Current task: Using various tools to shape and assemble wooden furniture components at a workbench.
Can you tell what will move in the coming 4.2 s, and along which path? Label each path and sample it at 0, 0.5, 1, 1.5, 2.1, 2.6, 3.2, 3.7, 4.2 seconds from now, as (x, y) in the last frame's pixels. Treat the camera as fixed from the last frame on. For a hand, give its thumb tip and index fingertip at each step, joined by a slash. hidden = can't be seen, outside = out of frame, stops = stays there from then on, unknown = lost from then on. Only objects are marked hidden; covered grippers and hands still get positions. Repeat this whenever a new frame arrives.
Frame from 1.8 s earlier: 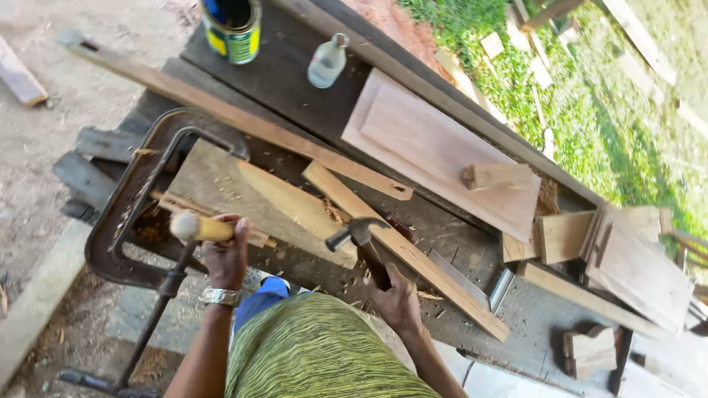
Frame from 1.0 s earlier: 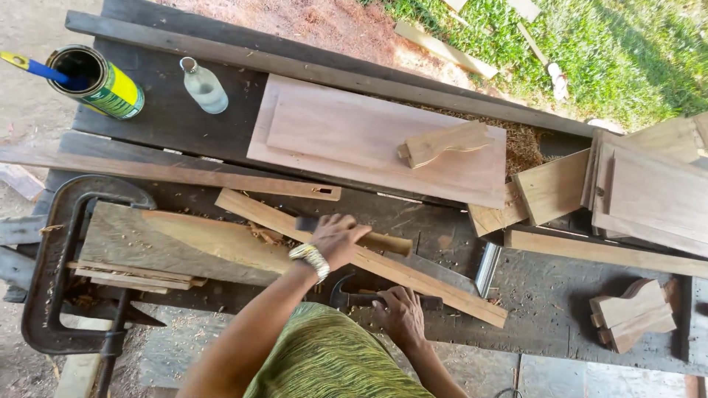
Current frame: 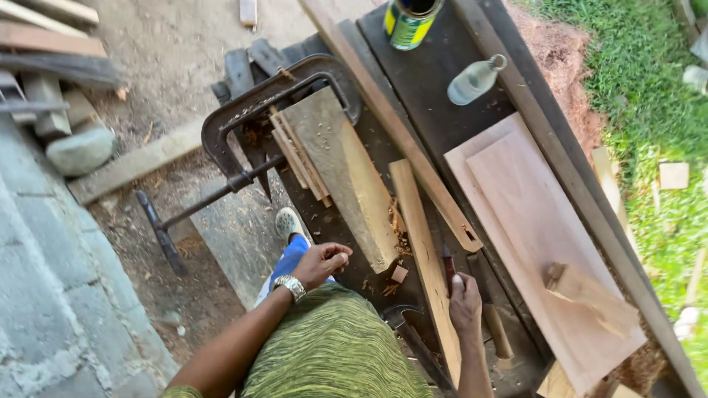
narrow chisel with dark red handle: (448, 263) (339, 241) (334, 239) (333, 241) (326, 225) (336, 239) stops
left hand: (345, 257)/(350, 254) (340, 244)/(350, 242) (336, 240)/(345, 242) (335, 240)/(343, 247) (322, 223)/(333, 228) (338, 240)/(346, 246) stops
right hand: (456, 280)/(459, 276) (348, 254)/(346, 251) (346, 249)/(341, 251) (348, 250)/(342, 252) (336, 227)/(333, 235) (351, 245)/(349, 254) (351, 243)/(349, 250) stops

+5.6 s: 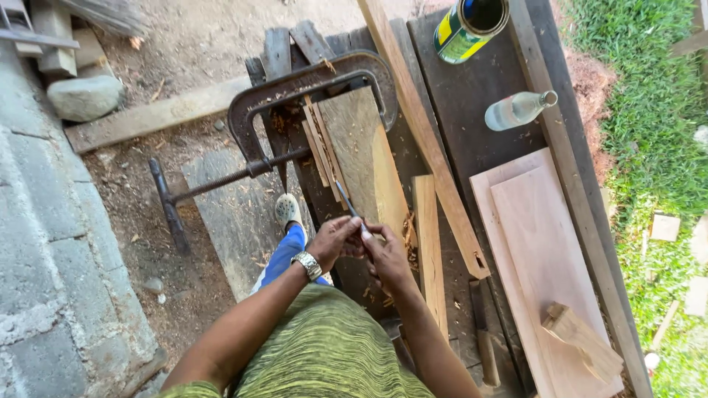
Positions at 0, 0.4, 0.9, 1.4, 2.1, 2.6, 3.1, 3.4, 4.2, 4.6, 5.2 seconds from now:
narrow chisel with dark red handle: (355, 217) (345, 199) (333, 168) (321, 122) (354, 226) (355, 226) (354, 226) (354, 227) (352, 225) (341, 201) (345, 202)
left hand: (356, 220)/(364, 229) (341, 199)/(350, 207) (334, 171)/(344, 177) (323, 129)/(335, 135) (358, 237)/(360, 244) (356, 231)/(358, 241) (356, 233)/(357, 244) (356, 232)/(357, 242) (354, 228)/(356, 239) (342, 205)/(351, 214) (349, 215)/(338, 207)
right hand: (366, 232)/(362, 228) (349, 216)/(348, 208) (338, 184)/(336, 176) (328, 153)/(328, 143) (363, 250)/(363, 236) (361, 246)/(361, 235) (364, 245)/(361, 235) (364, 244)/(361, 235) (359, 239)/(357, 230) (349, 226)/(347, 216) (358, 228)/(353, 220)

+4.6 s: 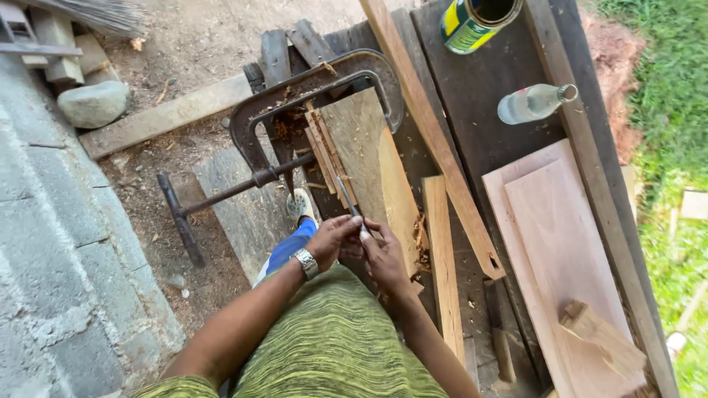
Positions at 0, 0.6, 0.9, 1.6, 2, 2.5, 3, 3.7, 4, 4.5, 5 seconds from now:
claw hammer: hidden hidden hidden (430, 352) (398, 374) (378, 369) (377, 335) (389, 352) (374, 319) (381, 330) (365, 311)
narrow chisel with dark red handle: (356, 214) (360, 216) (368, 237) (375, 265) (377, 255) (368, 254) (373, 252) (376, 247) (372, 244) (377, 244) (371, 232)
left hand: (358, 218)/(368, 226) (366, 229)/(353, 220) (396, 307)/(423, 258) (377, 287)/(396, 286) (375, 290)/(399, 282) (365, 290)/(386, 281) (378, 285)/(391, 276) (381, 280)/(393, 271) (389, 277)/(389, 271) (388, 277)/(391, 269) (380, 264)/(385, 258)
right hand: (367, 240)/(364, 229) (376, 243)/(370, 232) (398, 271)/(389, 264) (412, 355)/(436, 341) (387, 380)/(402, 380) (365, 361)/(369, 366) (360, 319)/(374, 314) (377, 329)/(387, 328) (360, 316)/(370, 310) (365, 313)/(372, 310) (357, 308)/(364, 302)

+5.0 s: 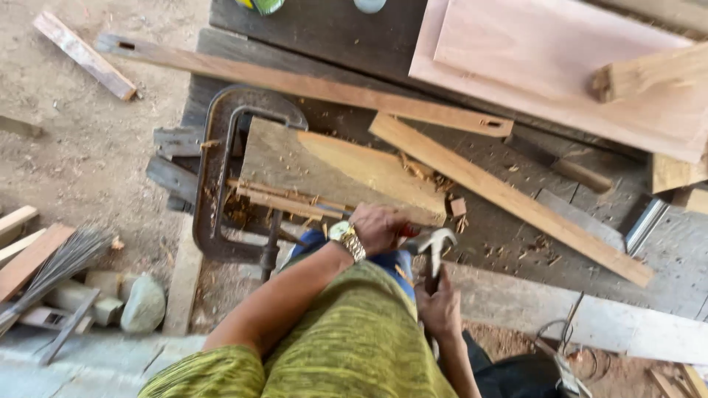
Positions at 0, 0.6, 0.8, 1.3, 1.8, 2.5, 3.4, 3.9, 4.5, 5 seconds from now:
claw hammer: (433, 274) (473, 287) (445, 270) (458, 275) (483, 279) (442, 268) (431, 264) (420, 261) (411, 249) (435, 248)
narrow chisel with dark red handle: (374, 219) (389, 220) (384, 220) (385, 216) (389, 217) (374, 213) (361, 213) (347, 202) (339, 206) (243, 210)
left hand: (405, 233)/(404, 225) (422, 236)/(419, 222) (422, 228)/(416, 224) (416, 229)/(415, 222) (420, 234)/(419, 220) (407, 229)/(410, 219) (397, 228)/(395, 216) (380, 213)/(377, 205) (380, 223)/(375, 211) (245, 210)/(209, 181)
right hand: (424, 278)/(425, 269) (449, 279)/(455, 275) (432, 277)/(435, 270) (435, 270)/(437, 265) (461, 274)/(470, 270) (431, 270)/(433, 265) (422, 263)/(427, 251) (408, 263)/(414, 255) (402, 250)/(407, 242) (423, 249)/(427, 242)

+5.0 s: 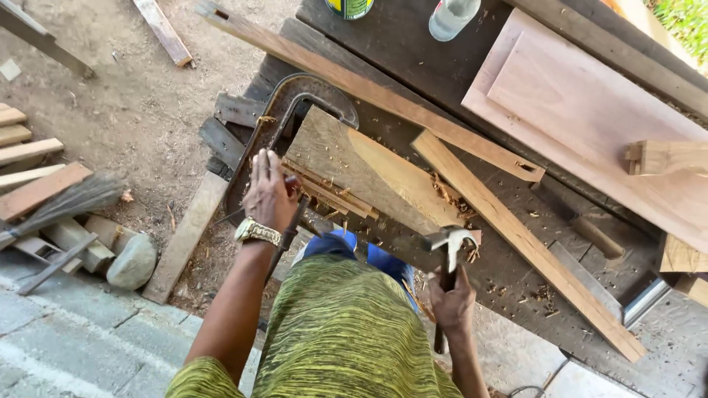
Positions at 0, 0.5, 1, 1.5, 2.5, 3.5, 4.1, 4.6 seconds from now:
claw hammer: (448, 279) (456, 283) (488, 276) (476, 288) hidden hidden hidden hidden
narrow chisel with dark red handle: (287, 186) (315, 251) (354, 272) (371, 259) (367, 231) (351, 210) (329, 202) (322, 190)
left hand: (287, 187)/(269, 149) (355, 253)/(355, 244) (387, 282)/(388, 273) (398, 280)/(396, 271) (360, 254)/(364, 247) (357, 217)/(379, 220) (329, 202)/(352, 212) (326, 196)/(347, 197)
right hand: (436, 277)/(441, 272) (444, 287)/(457, 285) (479, 278)/(497, 266) (463, 256)/(459, 254) (386, 254)/(382, 234) (374, 228)/(367, 220) (340, 211)/(335, 204) (340, 203)/(335, 194)

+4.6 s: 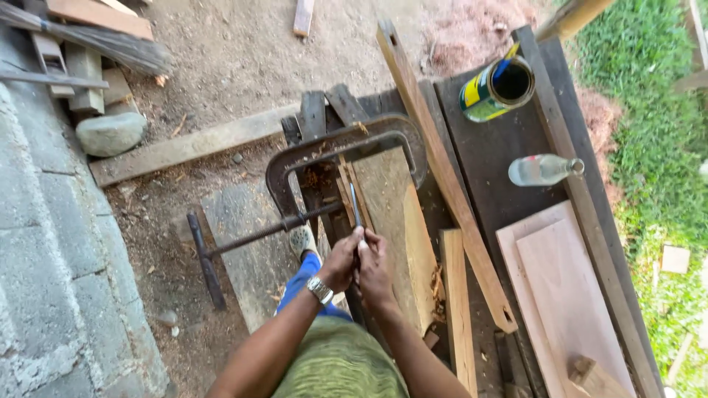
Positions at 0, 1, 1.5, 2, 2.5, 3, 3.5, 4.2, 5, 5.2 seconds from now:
claw hammer: hidden hidden hidden hidden (429, 381) (430, 391) (450, 377) (400, 273) (407, 267) (406, 269)
narrow chisel with dark red handle: (358, 221) (357, 216) (354, 206) (359, 180) (365, 259) (358, 223) (352, 221) (351, 220) (352, 213) (354, 213)
left hand: (359, 229)/(373, 242) (361, 219)/(374, 233) (358, 209)/(373, 223) (359, 188)/(373, 203) (374, 295)/(408, 277) (357, 256)/(375, 252) (353, 250)/(368, 246) (360, 252)/(366, 245) (357, 244)/(365, 241) (355, 244)/(366, 239)
right hand: (363, 243)/(363, 232) (364, 228)/(361, 220) (362, 233)/(360, 222) (368, 220)/(367, 205) (398, 281)/(378, 279) outside/(443, 394) (439, 376)/(452, 384) (396, 271)/(401, 274) (400, 262)/(407, 268) (400, 269)/(398, 267)

